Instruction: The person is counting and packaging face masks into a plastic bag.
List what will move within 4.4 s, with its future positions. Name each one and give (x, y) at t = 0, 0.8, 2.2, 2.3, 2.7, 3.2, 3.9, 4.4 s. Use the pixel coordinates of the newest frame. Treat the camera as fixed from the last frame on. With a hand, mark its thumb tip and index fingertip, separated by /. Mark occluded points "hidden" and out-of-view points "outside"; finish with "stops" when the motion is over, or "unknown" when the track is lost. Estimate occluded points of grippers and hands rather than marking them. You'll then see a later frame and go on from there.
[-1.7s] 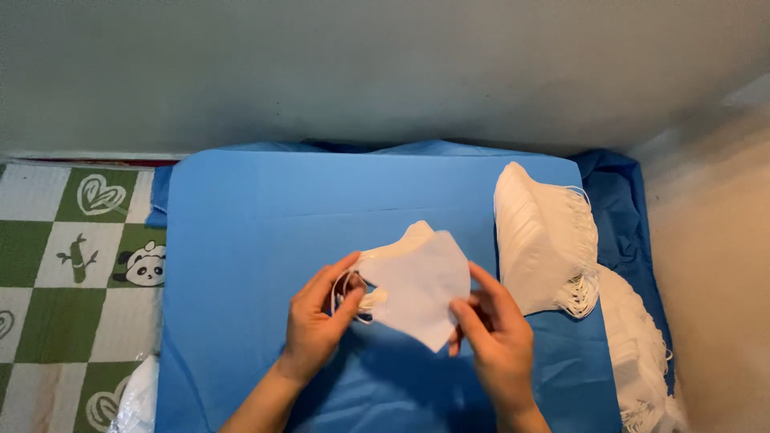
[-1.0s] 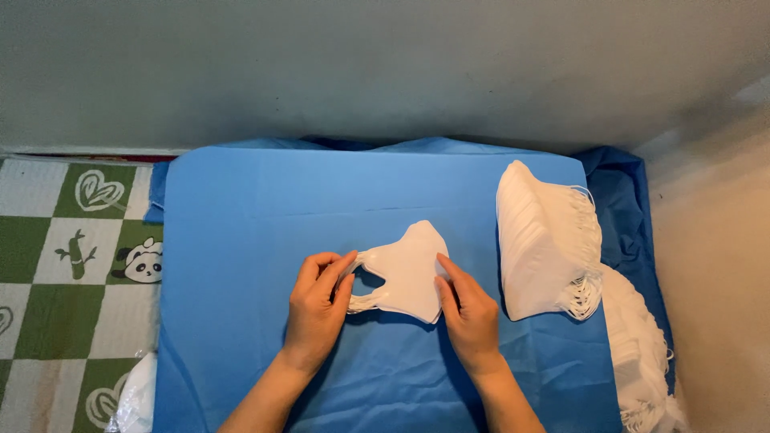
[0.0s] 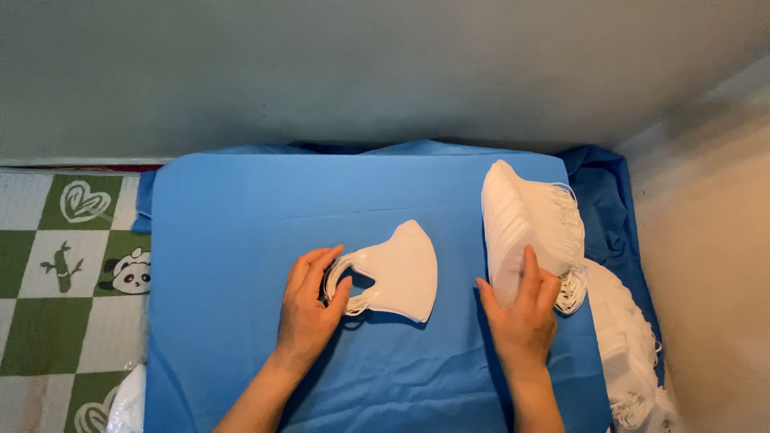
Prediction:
white face mask: hidden (517, 271) (392, 272) (393, 272) (395, 273) (395, 273) hidden hidden
white face mask: hidden hidden hidden hidden hidden (512, 252) (401, 303) (401, 271)
left hand: (348, 284)/(340, 250) (348, 284)/(338, 249) (341, 280)/(340, 250) (341, 279)/(342, 250) (343, 279)/(338, 247) (342, 280)/(338, 251) (354, 315)/(350, 258) (336, 280)/(339, 258)
right hand: (484, 285)/(532, 249) (515, 293)/(525, 271) (424, 279)/(424, 255) (424, 278)/(424, 256) (469, 287)/(492, 253) (491, 290)/(520, 255) (424, 329)/(419, 301) (434, 286)/(443, 243)

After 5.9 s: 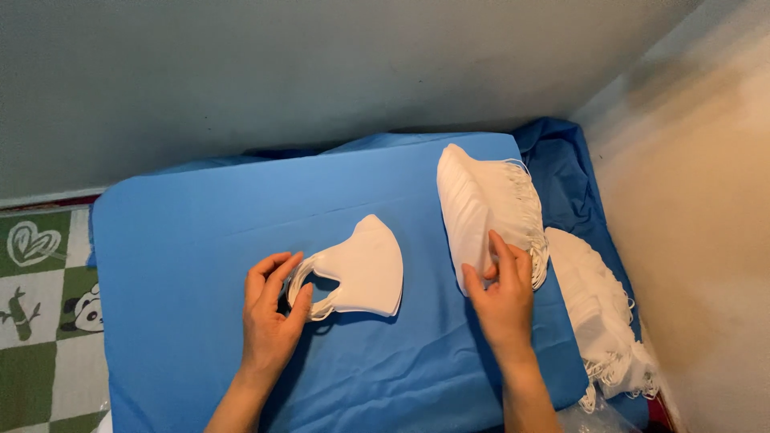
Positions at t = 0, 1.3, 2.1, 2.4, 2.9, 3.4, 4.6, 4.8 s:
white face mask: (479, 247) (362, 270) (360, 275) (362, 270) (362, 270) (362, 270) hidden hidden
white face mask: hidden hidden hidden hidden (478, 250) (402, 298) (357, 276) (355, 275)
left hand: (310, 292)/(301, 259) (300, 290)/(296, 264) (305, 290)/(298, 260) (308, 292)/(294, 261) (306, 293)/(294, 262) (312, 324)/(283, 255) (302, 294)/(295, 267) (301, 293)/(295, 265)
right hand: (466, 270)/(491, 235) (391, 270)/(394, 241) (395, 272)/(397, 249) (448, 270)/(483, 233) (478, 275)/(491, 246) (432, 334)/(428, 302) (390, 276)/(382, 253) (390, 279)/(383, 254)

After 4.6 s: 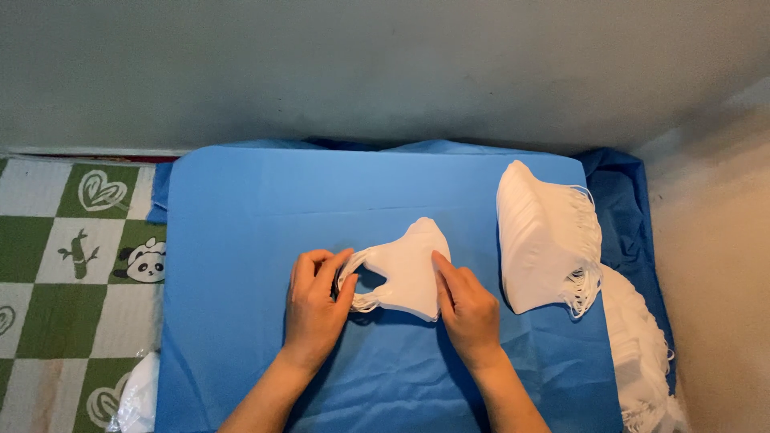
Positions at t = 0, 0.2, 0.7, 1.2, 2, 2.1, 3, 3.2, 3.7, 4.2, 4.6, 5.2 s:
white face mask: hidden hidden hidden (528, 264) (408, 287) (416, 269) (412, 276) (412, 276) (412, 276) (412, 276) hidden hidden
white face mask: hidden hidden hidden hidden hidden hidden hidden hidden (528, 262) (541, 287) (418, 321) (405, 274)
left hand: (352, 279)/(350, 253) (351, 279)/(350, 250) (357, 282)/(347, 248) (357, 281)/(348, 247) (362, 305)/(355, 255) (357, 290)/(352, 251) (357, 287)/(351, 252) (357, 289)/(353, 253) (355, 288)/(351, 254) (362, 295)/(357, 257) (372, 332)/(346, 245) (349, 285)/(347, 254)
right hand: (439, 277)/(436, 253) (439, 279)/(436, 254) (497, 281)/(544, 250) (508, 287)/(532, 253) (452, 301)/(447, 271) (448, 283)/(451, 248) (482, 285)/(506, 253) (490, 283)/(537, 251) (502, 289)/(532, 253) (540, 310)/(543, 290) (458, 354)/(447, 332) (438, 279)/(442, 252)

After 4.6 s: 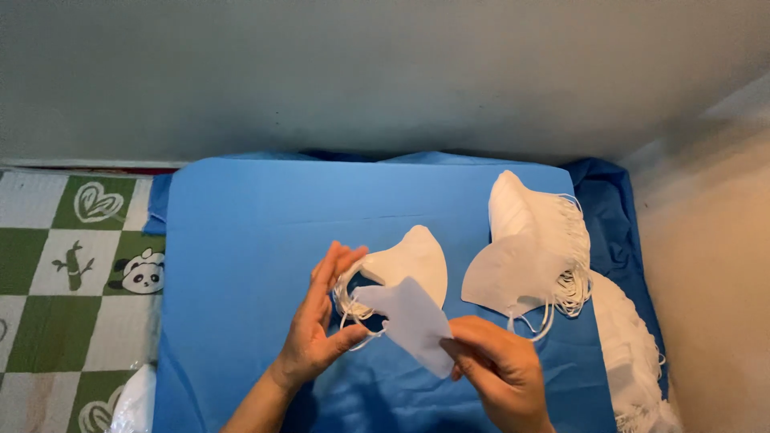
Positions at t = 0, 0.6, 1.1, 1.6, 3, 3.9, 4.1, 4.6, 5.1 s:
white face mask: (413, 320) (400, 275) (400, 277) (408, 277) hidden hidden hidden hidden hidden
white face mask: (508, 275) (508, 275) (508, 275) (529, 267) (404, 272) stops
left hand: (368, 330)/(343, 248) (346, 286)/(343, 257) (348, 291)/(346, 260) (353, 287)/(341, 256) (346, 281)/(346, 255) (352, 287)/(347, 258) stops
right hand: (451, 351)/(441, 329) (432, 280)/(435, 254) (435, 278)/(435, 258) (457, 268)/(479, 250) (437, 275)/(434, 255) (491, 281)/(511, 255) (490, 289)/(535, 255) (499, 292)/(532, 257) (538, 296)/(543, 279)

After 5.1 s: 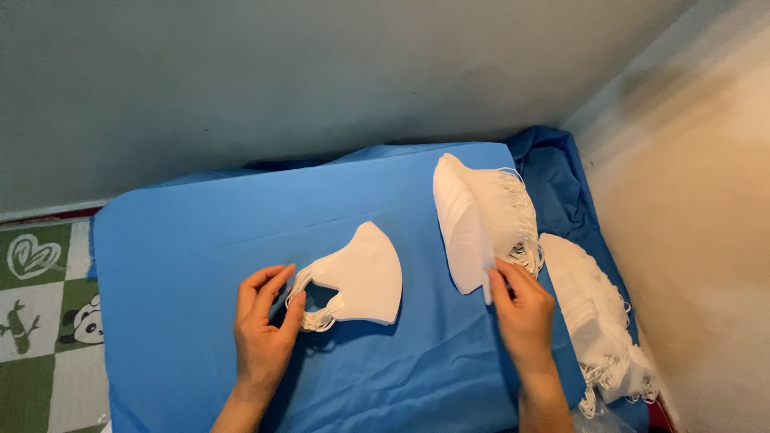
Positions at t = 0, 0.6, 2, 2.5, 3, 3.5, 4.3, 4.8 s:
small stack of white face masks: (359, 279) (359, 279) (353, 282) (346, 301) (352, 311) (352, 307) (350, 314) (348, 323)
white face mask: (484, 253) (366, 299) (359, 276) hidden hidden hidden hidden hidden
left hand: (303, 300)/(295, 271) (320, 324)/(313, 288) (358, 267)/(345, 250) (357, 313)/(333, 264) (356, 324)/(350, 278) (362, 325)/(356, 286) (351, 331)/(351, 297) (350, 336)/(347, 311)
right hand: (491, 277)/(494, 259) (404, 311)/(402, 272) (373, 286)/(394, 240) (388, 323)/(378, 273) (380, 342)/(392, 274) (381, 340)/(385, 277) (374, 336)/(394, 271) (381, 349)/(377, 283)

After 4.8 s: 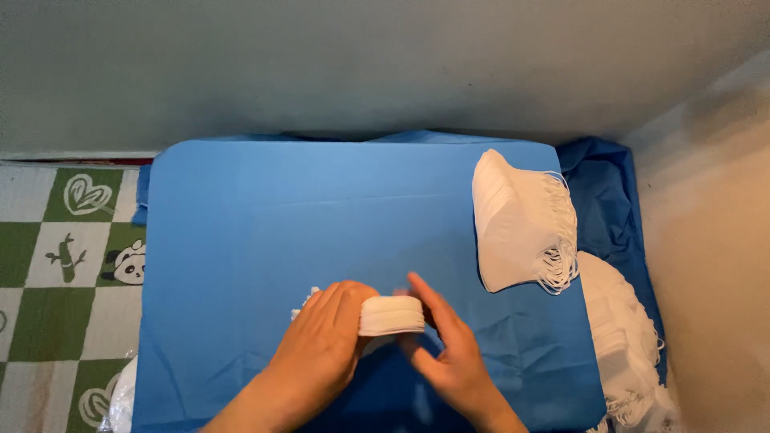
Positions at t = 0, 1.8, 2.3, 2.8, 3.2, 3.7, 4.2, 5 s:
small stack of white face masks: (380, 315) (399, 306) (399, 306) (399, 306) (399, 306) (399, 306) (401, 320) (372, 322)
clear plastic bag: hidden hidden hidden (635, 363) (454, 294) (382, 232) (344, 222) (374, 231)
left hand: (376, 329)/(377, 302) (326, 289)/(329, 277) (326, 280)/(329, 270) (331, 283)/(336, 272) (355, 288)/(370, 251) (309, 269)/(304, 252) (364, 302)/(368, 281) (361, 280)/(370, 271)

